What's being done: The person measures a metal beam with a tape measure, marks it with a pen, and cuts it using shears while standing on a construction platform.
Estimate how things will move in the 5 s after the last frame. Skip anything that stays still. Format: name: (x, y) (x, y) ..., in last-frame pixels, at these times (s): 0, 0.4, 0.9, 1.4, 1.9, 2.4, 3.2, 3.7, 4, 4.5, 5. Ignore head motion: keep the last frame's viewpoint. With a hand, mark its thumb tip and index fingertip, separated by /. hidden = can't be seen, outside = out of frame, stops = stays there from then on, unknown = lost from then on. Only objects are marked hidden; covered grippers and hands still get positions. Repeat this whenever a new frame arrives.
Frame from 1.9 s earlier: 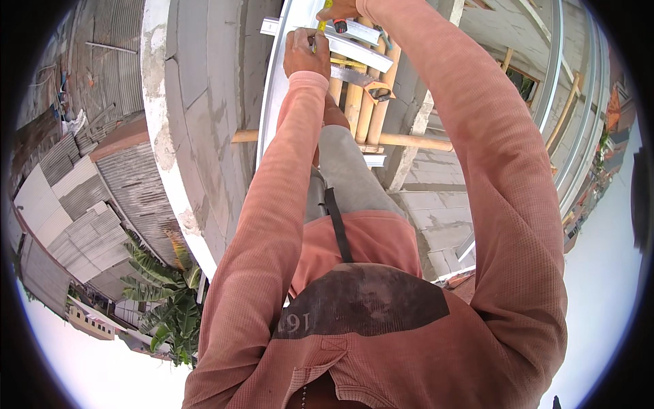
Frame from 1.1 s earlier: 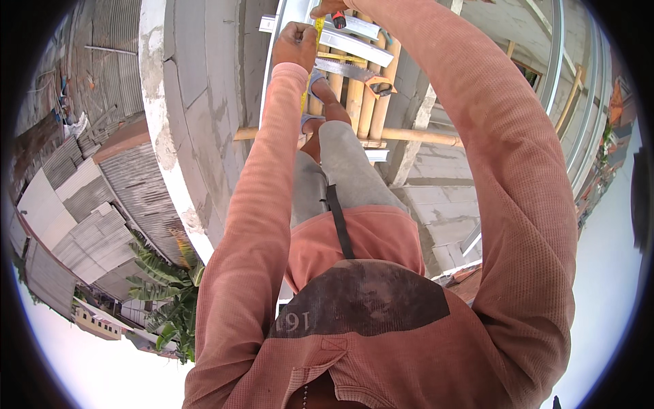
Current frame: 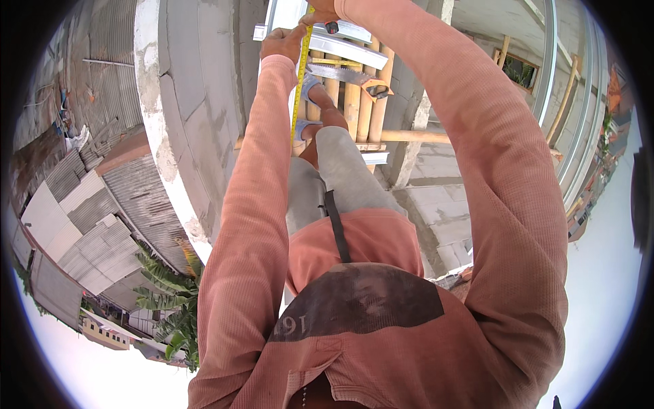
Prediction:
yellow and black tape measure: (311, 15) (407, 109) (415, 199) (435, 207) (428, 220) (449, 203) (341, 59) (318, 43) stops
left hand: (303, 29)/(299, 38) (301, 32)/(295, 42) (299, 32)/(294, 44) (301, 34)/(296, 44) (299, 34)/(293, 44) (308, 33)/(299, 42) (304, 35)/(298, 48) (286, 42)/(284, 50) (294, 38)/(291, 44) (302, 40)/(298, 50) (309, 38)/(303, 48)
right hand: (316, 16)/(327, 0) (370, 118)/(378, 104) (396, 207)/(388, 185) (396, 186)/(403, 169) (385, 190)/(394, 138) (415, 177)/(431, 127) (330, 75)/(342, 74) (309, 56)/(313, 58) (321, 63)/(327, 66) (558, 132)/(556, 72) (522, 60)/(527, 38)

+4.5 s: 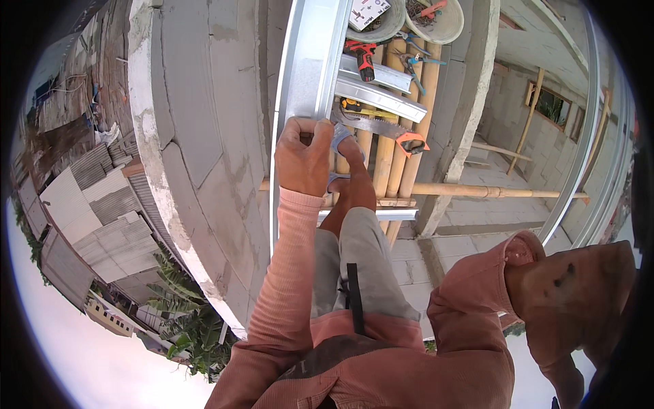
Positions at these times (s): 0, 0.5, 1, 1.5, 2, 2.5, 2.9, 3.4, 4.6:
long silver metal channel beam: (308, 108) (313, 105) (306, 108) (305, 111) (307, 117) (298, 150) (305, 151) (307, 155) (303, 143)
black marker pen with white cap: hidden hidden (381, 120) (384, 119) (383, 122) (338, 91) (317, 80) (327, 75) hidden
left hand: (325, 123)/(321, 132) (335, 119)/(327, 128) (325, 120)/(319, 129) (323, 121)/(322, 129) (319, 151)/(319, 139) (319, 213)/(255, 189) (327, 214)/(270, 185) (325, 214)/(269, 185) (318, 213)/(268, 181)

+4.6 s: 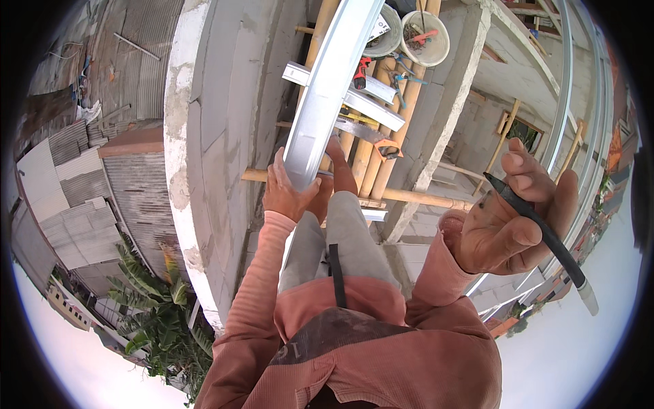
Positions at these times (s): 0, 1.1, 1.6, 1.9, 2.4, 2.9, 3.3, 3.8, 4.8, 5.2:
long silver metal channel beam: (315, 123) (309, 137) (302, 128) (289, 136) (281, 167) (267, 188) (274, 171) (305, 129) (298, 162) (294, 211)
blue-handled metal shears: (396, 86) (396, 86) (396, 86) (396, 86) (396, 86) (400, 91) (414, 83) (427, 201) (453, 261) (445, 251)
left hand: (317, 182)/(279, 149) (319, 180)/(280, 150) (312, 176)/(273, 147) (303, 176)/(266, 149) (314, 182)/(255, 162) (290, 192)/(240, 173) (309, 185)/(247, 168) (307, 183)/(265, 147) (303, 216)/(268, 191) (304, 245)/(272, 220)
right hand: (534, 261)/(557, 172) (566, 290)/(577, 230) (402, 234)/(404, 223) (406, 200)/(409, 193) (401, 97)/(411, 83) (398, 96)/(413, 75) (419, 96)/(424, 76) (418, 214)/(431, 206) (444, 276)/(446, 264) (448, 256)/(444, 251)

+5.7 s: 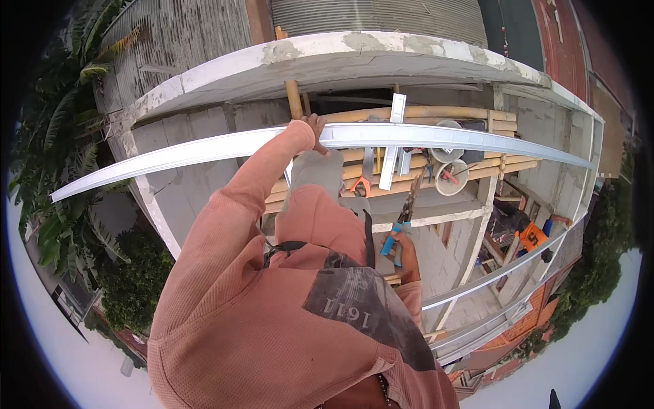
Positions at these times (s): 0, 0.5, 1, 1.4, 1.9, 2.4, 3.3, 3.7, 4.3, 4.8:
long silver metal channel beam: (342, 135) (367, 137) (369, 139) (372, 139) (367, 137) stops
blue-handled metal shears: (402, 219) (398, 180) (404, 171) (414, 174) (418, 195) (414, 175) (412, 161) stops
left hand: (329, 155)/(327, 119) (339, 157)/(348, 120) (341, 157)/(349, 123) (340, 156)/(349, 123) (327, 153)/(337, 120) (329, 155)/(338, 123) (334, 156)/(342, 126) stops
right hand: (397, 235)/(391, 235) (386, 191)/(383, 196) (393, 183)/(389, 187) (403, 187)/(402, 193) (404, 207)/(402, 206) (400, 191)/(395, 190) (401, 176)/(395, 181) stops

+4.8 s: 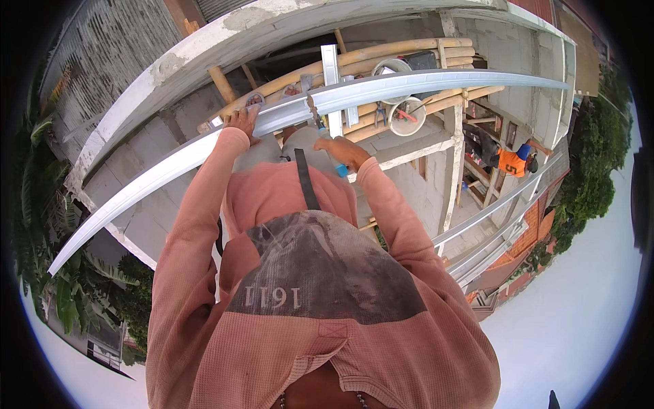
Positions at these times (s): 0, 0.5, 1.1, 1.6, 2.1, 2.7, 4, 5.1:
long silver metal channel beam: (284, 115) (285, 109) (286, 103) (277, 102) (284, 101) hidden (283, 106) (282, 113)
blue-handled metal shears: (323, 131) (329, 146) (339, 176) (321, 186) (312, 193) (302, 188) (333, 141) (327, 130)
left hand: (256, 142)/(255, 106) (252, 141)/(249, 103) (249, 136)/(246, 96) (247, 133)/(240, 95) (244, 131)/(239, 97) unknown
right hand: (315, 146)/(318, 152) (321, 166)/(326, 163) (328, 182)/(326, 183) (312, 190)/(312, 187) (302, 193)/(294, 191) (290, 188)/(288, 187) (323, 161)/(330, 155) (321, 149)/(330, 149)

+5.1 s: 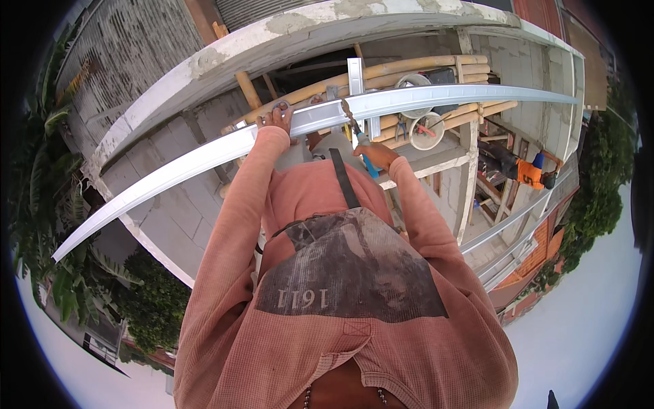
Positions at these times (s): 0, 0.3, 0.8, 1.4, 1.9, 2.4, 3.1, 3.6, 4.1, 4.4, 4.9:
blue-handled metal shears: (360, 136) (361, 135) (365, 136) (361, 134) (360, 133) (360, 134) (361, 134) (361, 135) (363, 141) (388, 152) (376, 155)
left hand: (297, 143)/(290, 106) (297, 142)/(291, 105) (295, 143)/(292, 106) (296, 143)/(292, 106) (295, 143)/(291, 106) (296, 142)/(292, 105) (296, 143)/(292, 105) (296, 142)/(293, 105) (284, 143)/(285, 106) (277, 138)/(280, 104) (280, 139)/(283, 106)
right hand: (354, 154)/(360, 156) (356, 150)/(359, 155) (358, 150)/(364, 154) (354, 149)/(363, 153) (355, 149)/(360, 151) (356, 148)/(360, 152) (355, 149)/(360, 150) (354, 149)/(359, 152) (358, 157)/(359, 160) (382, 168)/(383, 177) (371, 170)/(372, 177)

